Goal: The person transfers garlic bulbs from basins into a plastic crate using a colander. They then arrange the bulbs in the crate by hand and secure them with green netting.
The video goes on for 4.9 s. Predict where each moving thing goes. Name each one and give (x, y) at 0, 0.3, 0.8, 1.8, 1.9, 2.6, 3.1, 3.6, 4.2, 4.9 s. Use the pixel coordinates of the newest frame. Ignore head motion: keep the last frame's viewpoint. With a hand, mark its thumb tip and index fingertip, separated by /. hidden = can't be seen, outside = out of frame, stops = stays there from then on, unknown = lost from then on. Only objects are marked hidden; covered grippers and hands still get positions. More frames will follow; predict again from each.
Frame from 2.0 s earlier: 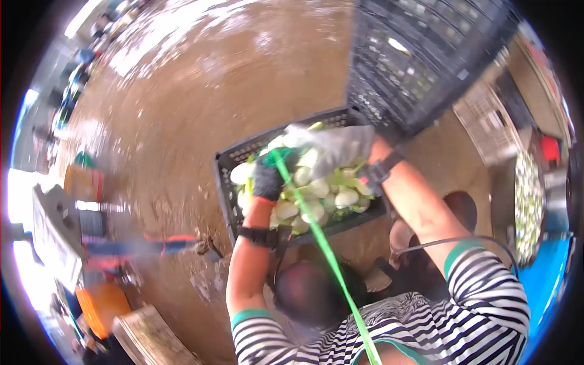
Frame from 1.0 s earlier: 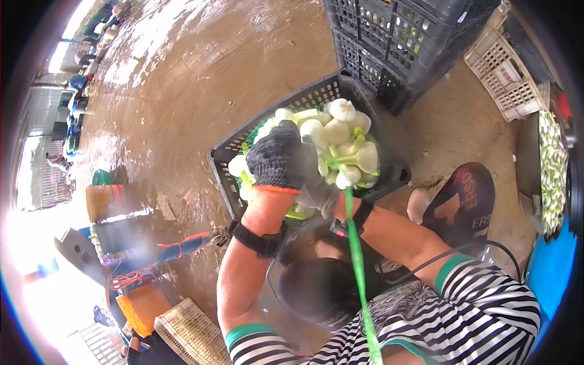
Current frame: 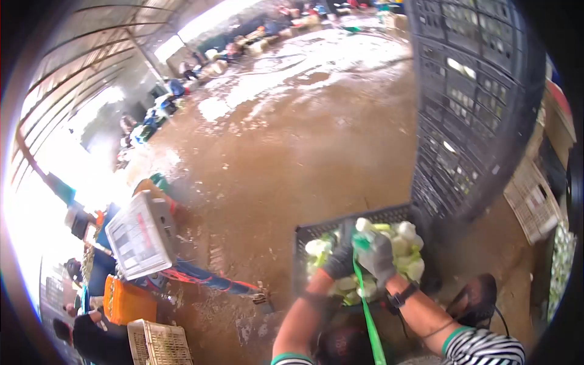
green plastic string: (363, 297) (345, 298) (332, 300) (421, 264) (446, 254) (414, 236) (374, 282) (299, 292) (307, 299) (338, 247)
green mesh netting: (361, 241) (347, 241) (350, 240) (358, 238) (357, 237) (353, 235) (368, 221) (380, 243) (383, 247) (387, 265)
left hand: (370, 271)/(349, 230) (370, 263)/(349, 235) (368, 251)/(358, 238) (367, 237)/(371, 241) (366, 236)/(371, 240) (372, 235)/(374, 227) (371, 241)/(366, 237) (376, 247)/(374, 245) (376, 252)/(376, 247) (376, 257)/(374, 250)
right hand: (355, 243)/(357, 242) (357, 247)/(360, 245) (344, 246)/(345, 245) (462, 276)/(455, 273) (492, 249)/(488, 236) (375, 238)/(371, 231) (381, 307)/(384, 305) (322, 335)/(320, 330) (374, 302)/(377, 299) (316, 213)/(314, 216)

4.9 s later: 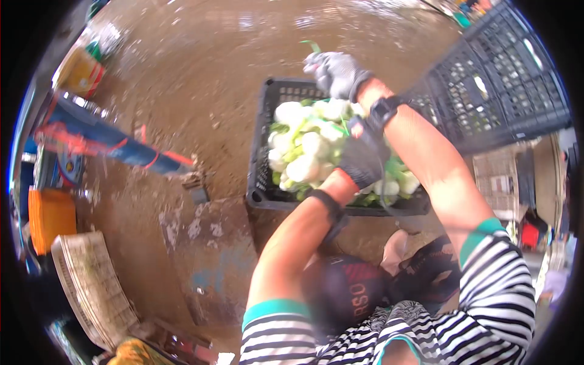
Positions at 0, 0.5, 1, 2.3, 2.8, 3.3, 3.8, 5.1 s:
green plastic string: (333, 119) (352, 172) (317, 154) (389, 144) (325, 161) (348, 214) (341, 190) (382, 65)
green mesh netting: (388, 164) (364, 109) (382, 154) (360, 126) (373, 137) (381, 157) (392, 174) (379, 154)
left hand: (377, 149)/(374, 140) (370, 133)/(363, 128) (374, 154)/(376, 148) (368, 132)/(365, 133) (357, 144)/(352, 141) (371, 158)/(368, 155) (382, 157)/(379, 152) (374, 153)/(373, 150)
right hand: (319, 63)/(314, 66) (365, 210)/(362, 208) (296, 246)/(291, 243) (413, 144)/(408, 142) (296, 194)/(293, 187) (389, 245)/(377, 242) (358, 167)/(351, 162) (371, 86)/(367, 92)

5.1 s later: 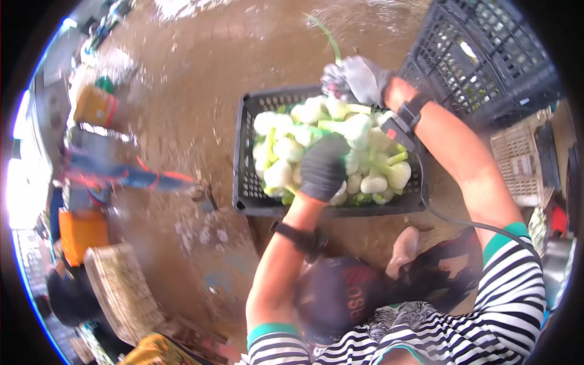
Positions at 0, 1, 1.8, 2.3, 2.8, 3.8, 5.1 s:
green plastic string: (336, 57) (351, 140) (367, 146) (367, 97) (358, 97) (347, 93) hidden
green mesh netting: (352, 151) (321, 131) (329, 126) (344, 136) (337, 133) (333, 133) (344, 132)
left hand: (345, 150)/(345, 148) (323, 142)/(326, 135) (356, 144)/(363, 131) (343, 123)/(344, 122) (340, 119)/(342, 115) (330, 131)/(328, 128) (331, 124)/(331, 123)
right hand: (331, 81)/(328, 88) (378, 145)/(380, 152) (388, 175)/(395, 169) (399, 86)/(393, 82) (355, 147)/(348, 140) (351, 93)/(345, 104) (340, 114)/(329, 105)

